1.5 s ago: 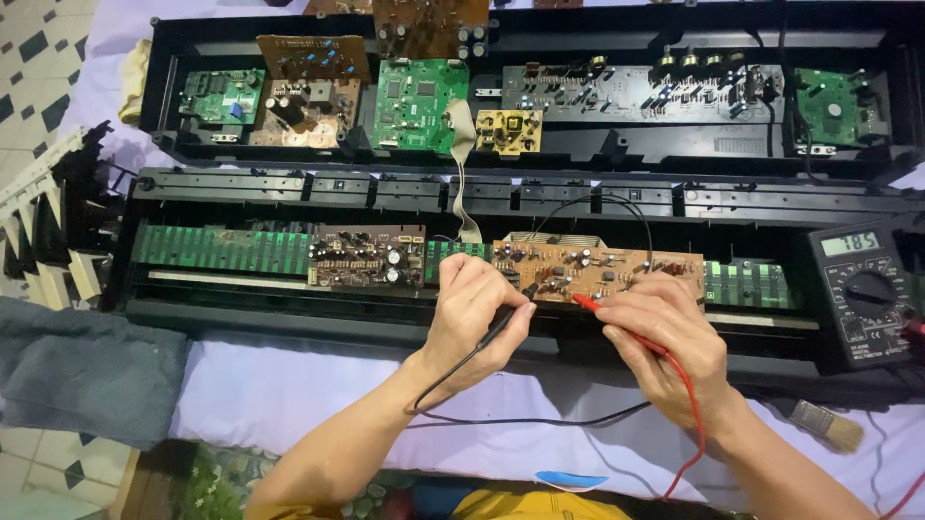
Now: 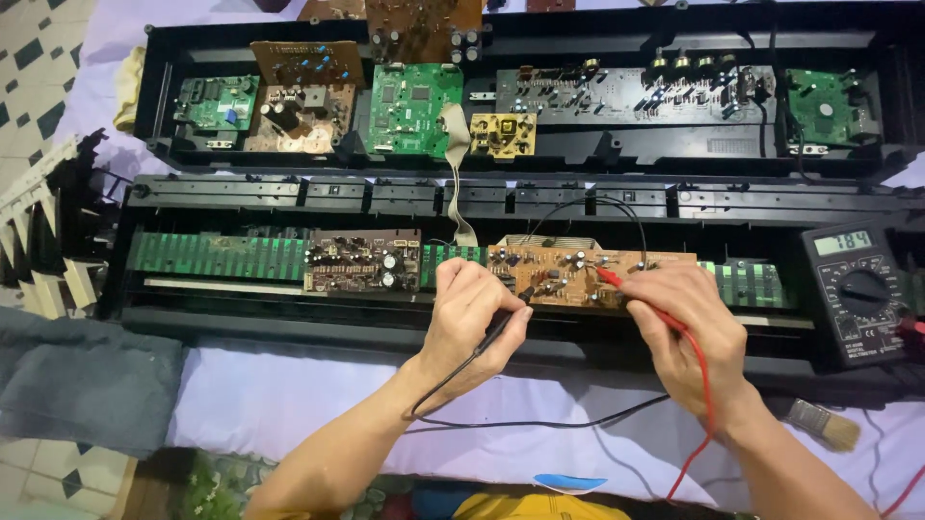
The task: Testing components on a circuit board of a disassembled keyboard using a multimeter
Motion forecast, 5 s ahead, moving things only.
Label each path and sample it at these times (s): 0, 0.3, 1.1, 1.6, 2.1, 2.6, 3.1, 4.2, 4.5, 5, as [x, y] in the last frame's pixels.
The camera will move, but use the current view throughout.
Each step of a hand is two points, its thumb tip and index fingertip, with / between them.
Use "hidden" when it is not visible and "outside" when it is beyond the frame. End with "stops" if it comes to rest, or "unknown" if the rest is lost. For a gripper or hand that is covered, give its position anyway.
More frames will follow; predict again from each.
red multimeter probe: [624, 287] [621, 290] [623, 288] [625, 293] [635, 289] [642, 290] stops
right hand: [635, 301]/[622, 289] [626, 304]/[615, 293] [632, 302]/[623, 292] [636, 305]/[626, 297] [651, 297]/[640, 296] [653, 298]/[642, 293] [656, 299]/[642, 297] [657, 296]/[646, 293] stops

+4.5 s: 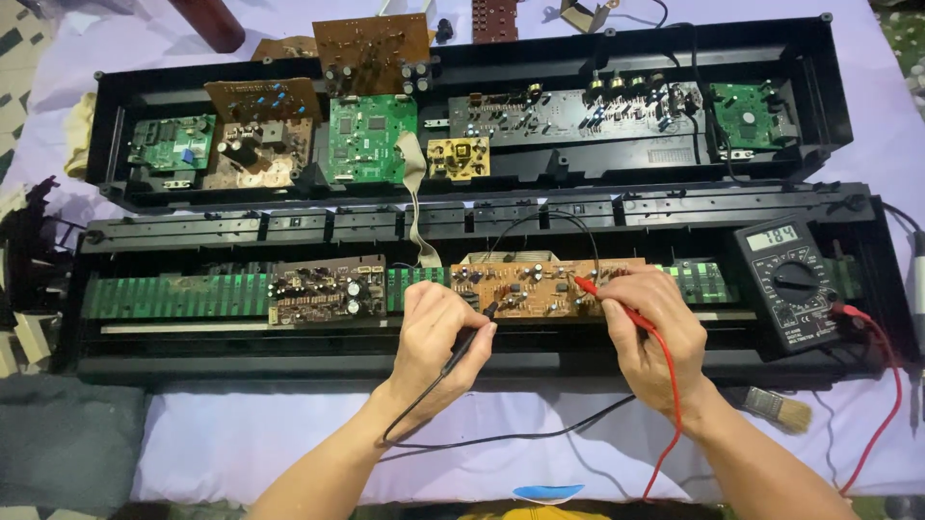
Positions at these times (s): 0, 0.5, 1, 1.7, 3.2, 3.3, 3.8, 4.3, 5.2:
red multimeter probe: [600, 295] [599, 296] [600, 297] [602, 294] [596, 301] [596, 301] [593, 303] [590, 305] [581, 301]
right hand: [608, 298]/[599, 297] [606, 301]/[598, 297] [609, 302]/[598, 298] [612, 300]/[600, 296] [592, 310]/[586, 304] [590, 309]/[587, 303] [591, 310]/[588, 307] [581, 312]/[581, 306] [575, 312]/[571, 303]

